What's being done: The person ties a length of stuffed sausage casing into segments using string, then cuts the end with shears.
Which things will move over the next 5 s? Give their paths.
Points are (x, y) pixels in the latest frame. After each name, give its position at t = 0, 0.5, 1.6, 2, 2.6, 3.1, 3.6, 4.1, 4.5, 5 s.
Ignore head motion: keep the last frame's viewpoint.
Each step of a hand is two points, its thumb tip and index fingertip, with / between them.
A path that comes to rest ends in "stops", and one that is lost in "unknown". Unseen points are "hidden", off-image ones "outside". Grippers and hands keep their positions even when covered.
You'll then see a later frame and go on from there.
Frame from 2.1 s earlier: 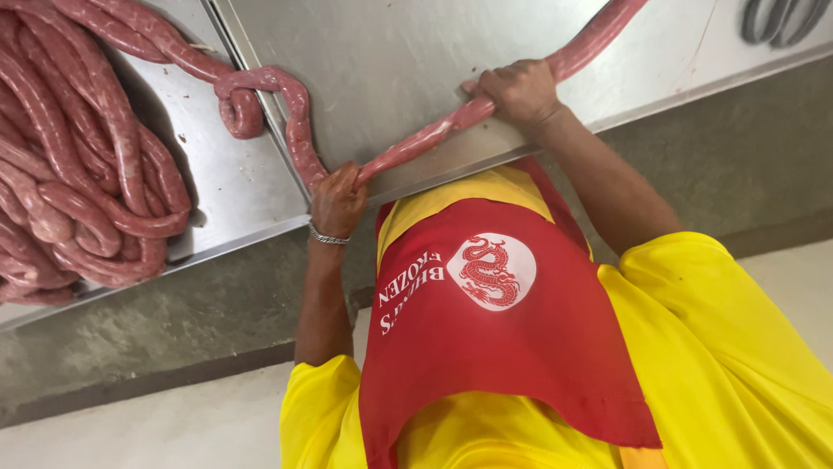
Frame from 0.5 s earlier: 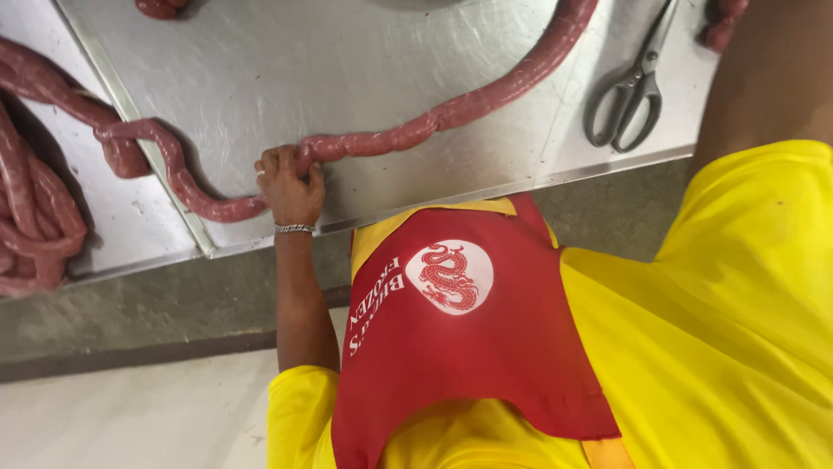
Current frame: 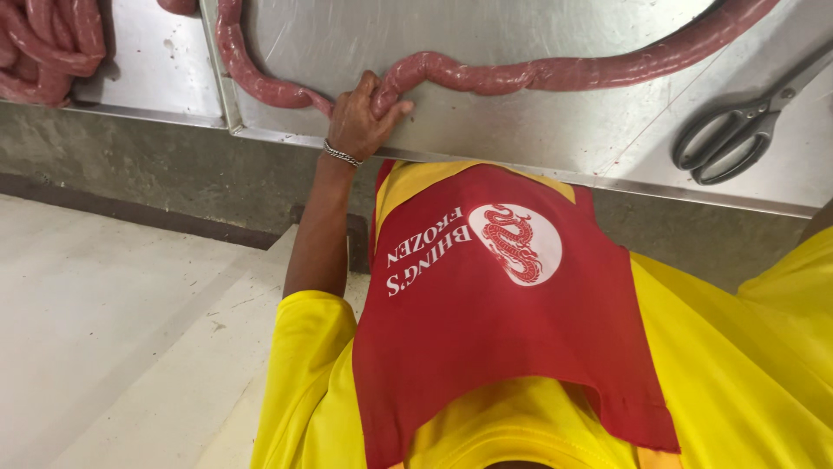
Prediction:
long stuffed sausage casing: (416, 68) (395, 71) (334, 99) (360, 95) (356, 101) (356, 100) (372, 95) stops
left hand: (405, 103)/(379, 88) (374, 84)/(361, 55) (424, 111)/(405, 101) (454, 109)/(445, 65) (444, 119)/(435, 101) (437, 112)/(435, 105) (470, 111)/(466, 70) (475, 122)/(465, 85) (472, 115)/(468, 85) (470, 114)/(467, 84)

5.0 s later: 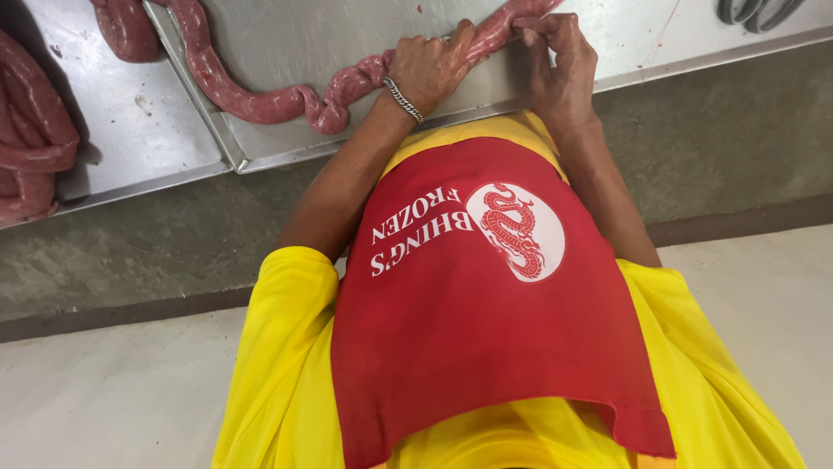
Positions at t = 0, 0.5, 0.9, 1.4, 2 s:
right hand: (537, 27)/(560, 5) (540, 25)/(550, 18) (542, 21)/(567, 8) (555, 8)/outside (548, 10)/outside

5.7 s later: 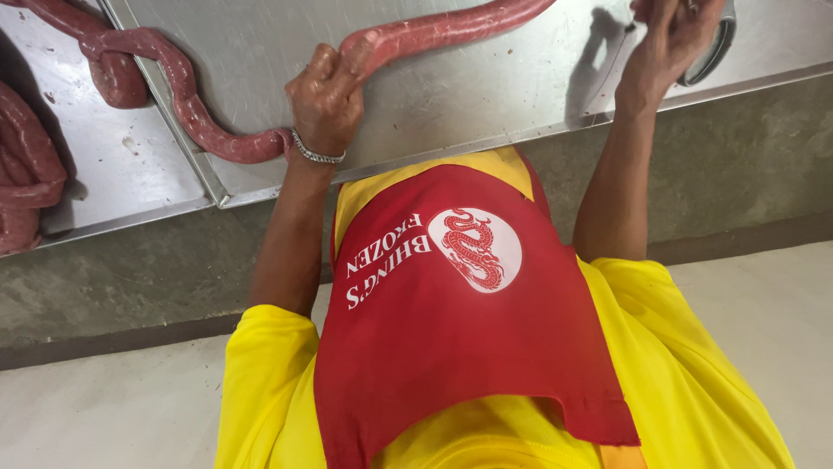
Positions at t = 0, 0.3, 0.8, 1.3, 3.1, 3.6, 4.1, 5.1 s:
long stuffed sausage casing: (364, 55) (382, 101) (386, 130) (388, 133) (407, 81) (405, 87) (422, 73) (350, 78)
left hand: (350, 76)/(372, 36) (372, 124)/(399, 107) (375, 158)/(397, 135) (397, 166)/(398, 136) (417, 98)/(387, 88) (418, 96)/(389, 83) (434, 90)/(402, 80) unknown

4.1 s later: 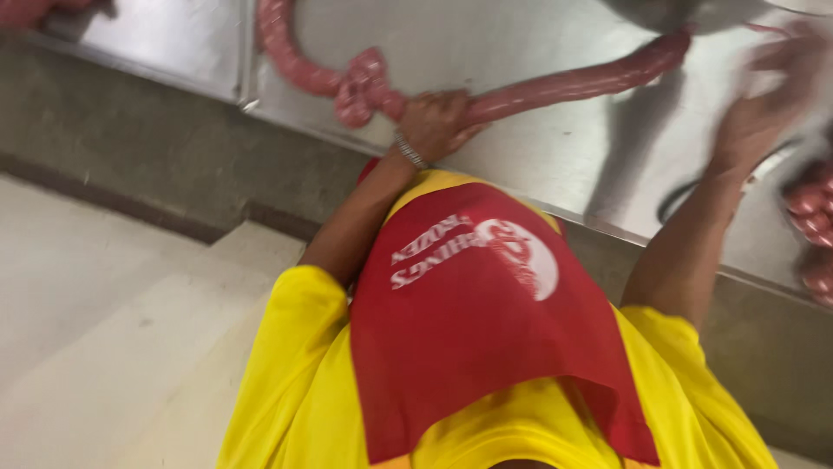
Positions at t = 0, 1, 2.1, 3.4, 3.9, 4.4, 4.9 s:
long stuffed sausage casing: (482, 108) (422, 75) (377, 115) (346, 107) (340, 104) (341, 97) (356, 114)
thin white string: (647, 179) (647, 179) (647, 179) hidden (602, 265) (533, 282) hidden

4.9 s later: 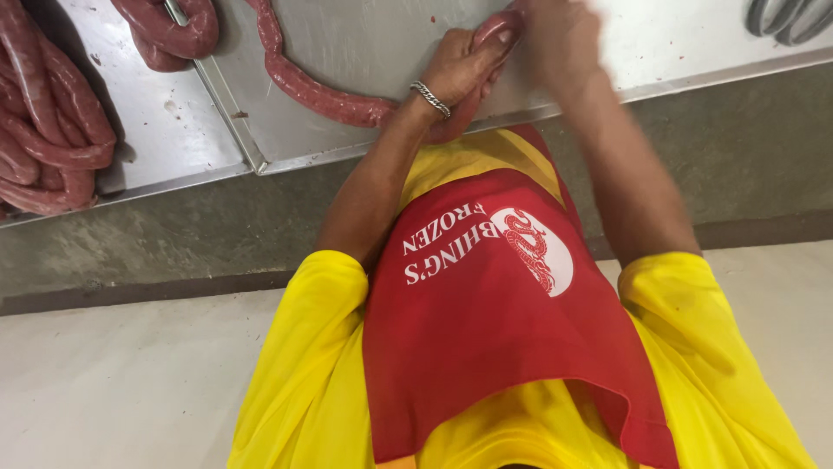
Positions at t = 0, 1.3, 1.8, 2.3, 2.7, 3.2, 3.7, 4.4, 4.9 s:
long stuffed sausage casing: (358, 111) (352, 111) (355, 111) (337, 102) (347, 111) (370, 120) (363, 100) (348, 95) (347, 92)
thin white string: hidden hidden (643, 127) (591, 191) (587, 165) (580, 118) (534, 82) (590, 170) (605, 165)
left hand: (500, 36)/(500, 60) (487, 64)/(485, 77) (493, 58)/(490, 88) (475, 37)/(489, 70) (477, 85)/(481, 65) (516, 71)/(504, 83) (498, 31)/(507, 54) (485, 35)/(491, 68) (485, 62)/(491, 79)
right hand: (516, 49)/(508, 14) (660, 70)/(662, 42) (671, 161)/(664, 154) (618, 206)/(620, 221) (641, 67)/(636, 37) (521, 134)/(501, 95) (560, 120)/(555, 104) (589, 172)/(590, 173) (620, 190)/(616, 195)

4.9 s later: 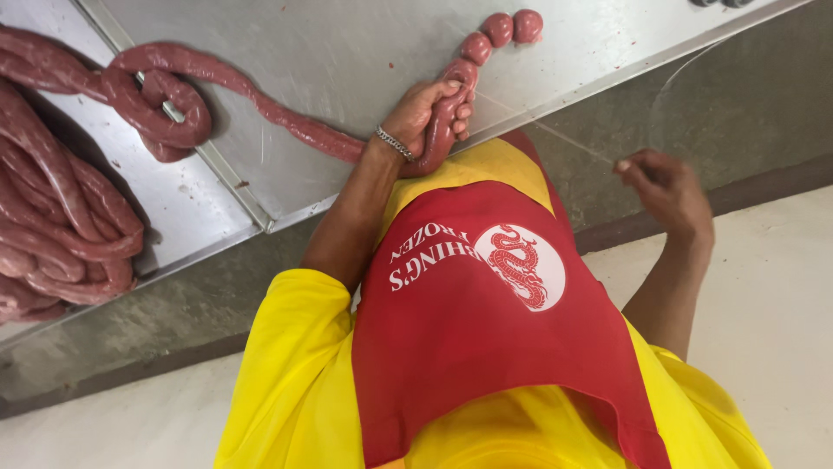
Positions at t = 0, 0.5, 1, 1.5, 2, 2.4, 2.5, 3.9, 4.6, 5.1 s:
long stuffed sausage casing: (336, 143) (324, 140) (338, 147) (347, 149) (334, 140) (346, 146) (339, 143) (346, 146) (337, 126) (336, 130)
thin white string: (599, 156) (612, 166) (634, 152) (667, 131) (639, 175) hidden hidden (779, 56) (706, 87) (691, 120)
left hand: (457, 88)/(467, 101) (445, 87)/(459, 85) (449, 93)/(450, 96) (455, 83)/(465, 110) (433, 66)/(456, 91) (459, 107)/(444, 99) (451, 99)/(441, 97) (447, 90)/(457, 111) (437, 64)/(437, 79) (439, 66)/(458, 81)
right hand: (620, 177)/(619, 183) (628, 167)/(627, 172) (460, 97)/(429, 65) (768, 121)/(757, 131) (595, 185)/(599, 189) unknown

